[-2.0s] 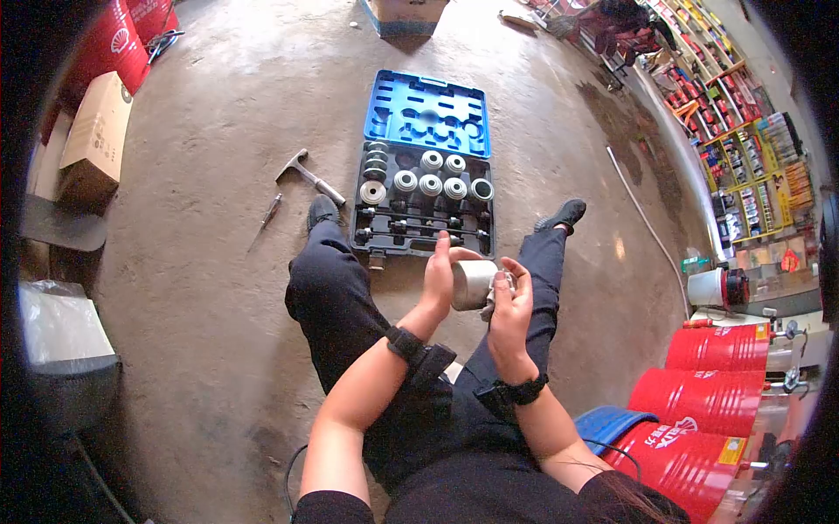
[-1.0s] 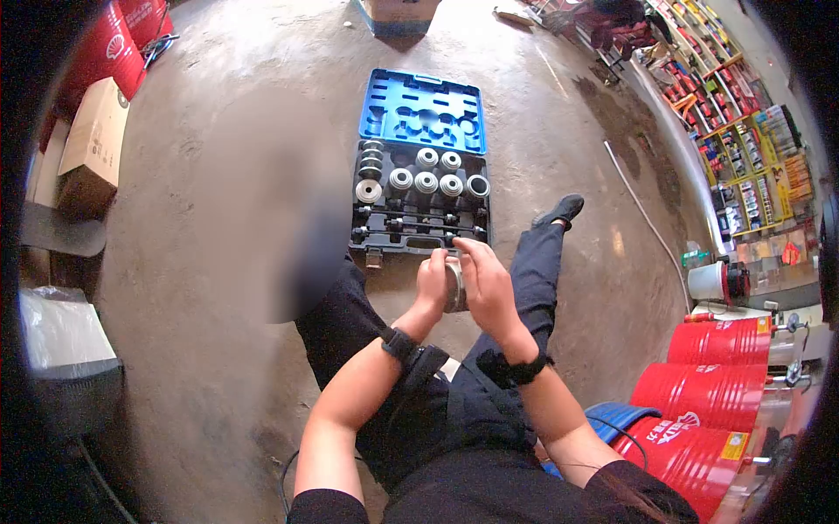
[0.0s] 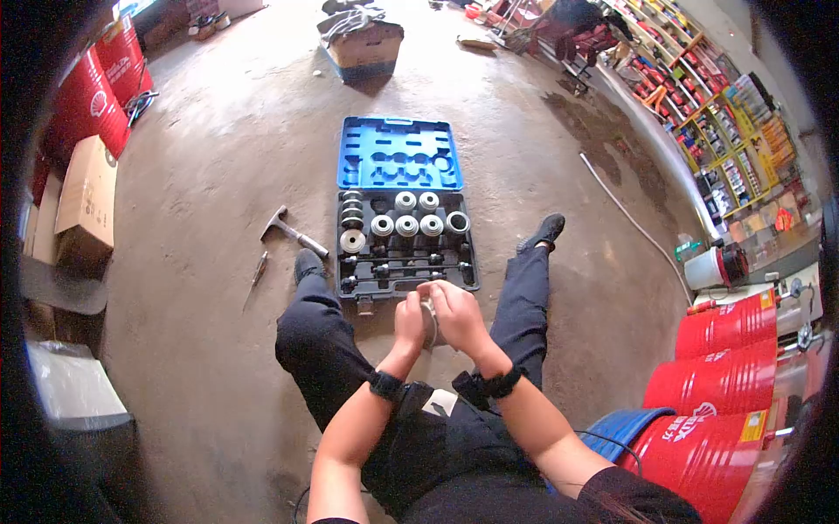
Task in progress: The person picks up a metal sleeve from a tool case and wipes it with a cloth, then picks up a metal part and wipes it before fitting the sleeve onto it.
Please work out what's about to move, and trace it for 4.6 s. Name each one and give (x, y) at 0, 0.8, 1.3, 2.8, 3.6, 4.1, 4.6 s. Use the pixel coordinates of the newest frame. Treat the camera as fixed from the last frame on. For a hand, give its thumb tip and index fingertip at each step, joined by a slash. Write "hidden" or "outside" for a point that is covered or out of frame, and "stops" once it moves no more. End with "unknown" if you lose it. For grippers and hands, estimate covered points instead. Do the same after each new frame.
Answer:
silver metal sleeve: (430, 326) (447, 329) (453, 320) (441, 331) (444, 301) (444, 310) (438, 326)
grey cloth rag: (429, 308) (453, 300) (468, 337) (456, 332) (471, 303) (482, 281) (442, 302)
left hand: (411, 290)/(428, 302) (425, 294)/(441, 301) (430, 283)/(455, 296) (431, 290)/(436, 300) (416, 283)/(431, 293) (411, 282)/(437, 286) (418, 287)/(440, 295)
right hand: (436, 288)/(430, 281) (462, 281)/(441, 286) (483, 301)/(476, 294) (445, 290)/(438, 290) (469, 291)/(464, 288) (510, 271)/(491, 266) (456, 285)/(441, 286)

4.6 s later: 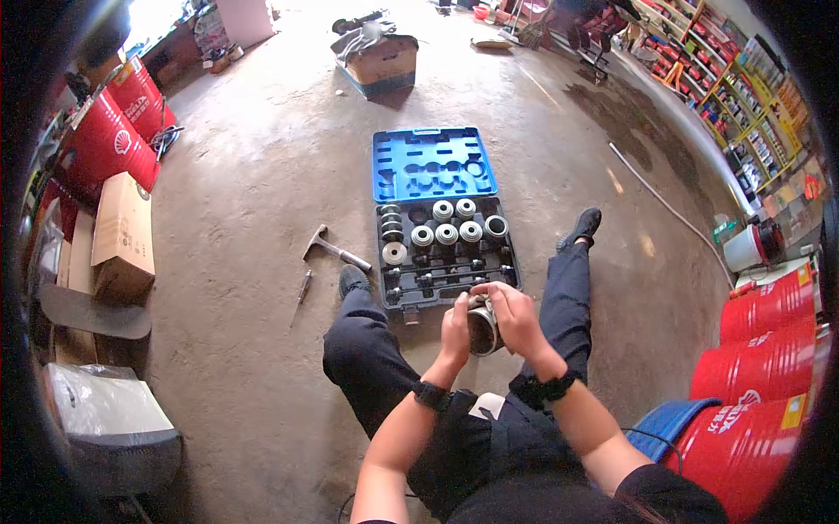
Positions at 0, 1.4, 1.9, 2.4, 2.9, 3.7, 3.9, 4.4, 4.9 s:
silver metal sleeve: (481, 330) (483, 298) (486, 309) (495, 309) (494, 309) (504, 323) (518, 321) (510, 310) (498, 304)
grey cloth rag: (482, 307) (531, 324) (516, 317) (517, 322) (534, 313) (502, 357) (524, 342) (490, 297) (479, 297)
left hand: (459, 294)/(481, 300) (463, 279)/(495, 280) (462, 288)/(485, 286) (475, 291)/(489, 289) (474, 290)/(490, 290) (493, 298)/(499, 309) (510, 303)/(509, 301) (514, 306)/(502, 272) (499, 297)/(489, 272)
right hand: (494, 289)/(481, 292) (531, 318)/(533, 294) (538, 328)/(513, 286) (516, 321)/(518, 315) (549, 304)/(534, 297) (492, 354)/(489, 338) (523, 322)/(513, 317) (524, 331)/(513, 322) (488, 340)/(491, 309)

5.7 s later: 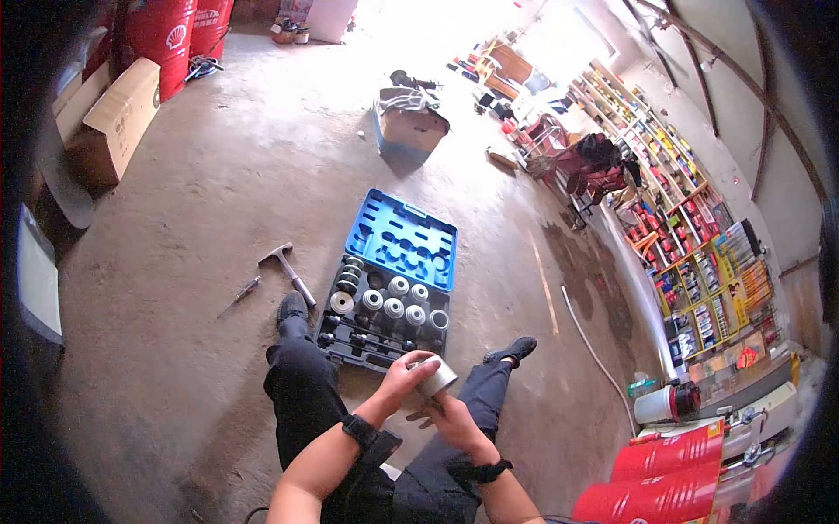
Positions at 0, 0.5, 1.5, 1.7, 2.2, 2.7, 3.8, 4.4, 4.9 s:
silver metal sleeve: (435, 377) (439, 381) (443, 380) (445, 382) (437, 399) (435, 392) (444, 389) (443, 387) (436, 394)
grey cloth rag: (427, 401) (445, 399) (437, 369) (432, 368) (436, 420) (424, 414) (439, 375) (433, 375) (432, 423)
left hand: (436, 363)/(435, 358) (443, 370)/(439, 362) (454, 384)/(447, 364) (452, 379)/(449, 363) (448, 388)/(442, 380) (441, 375)/(440, 379) (454, 391)/(450, 365) (449, 380)/(439, 373) (445, 373)/(438, 389)
right hand: (427, 406)/(422, 392) (448, 387)/(438, 382) (471, 384)/(454, 382) (472, 393)/(446, 388) (430, 428)/(428, 406) (422, 416)/(425, 397) (468, 394)/(458, 390) (457, 395)/(449, 387) (429, 414)/(432, 402)

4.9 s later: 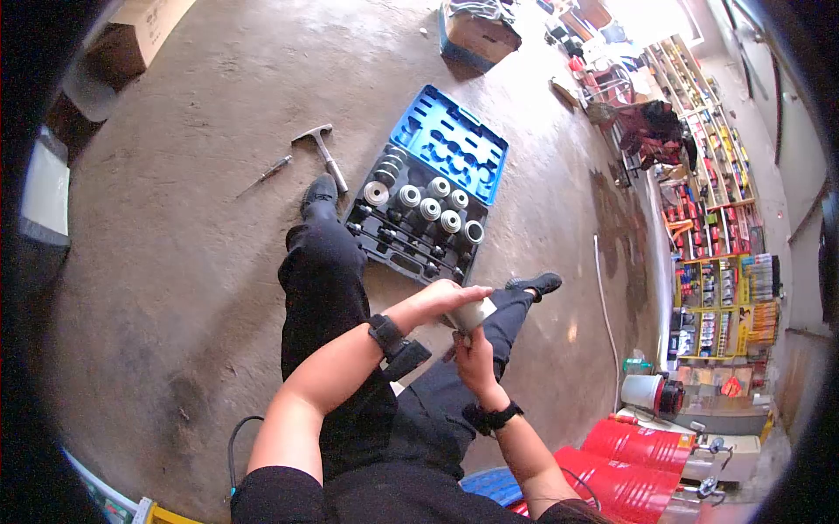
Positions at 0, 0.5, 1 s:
silver metal sleeve: (471, 312) (482, 312) (487, 285)
grey cloth rag: (458, 345) (481, 335) (515, 326)
left hand: (488, 291)/(472, 307) (494, 309)/(486, 297) (494, 303)/(491, 266)
right hand: (457, 334)/(462, 320) (483, 334)/(479, 316) (523, 331)/(517, 325)

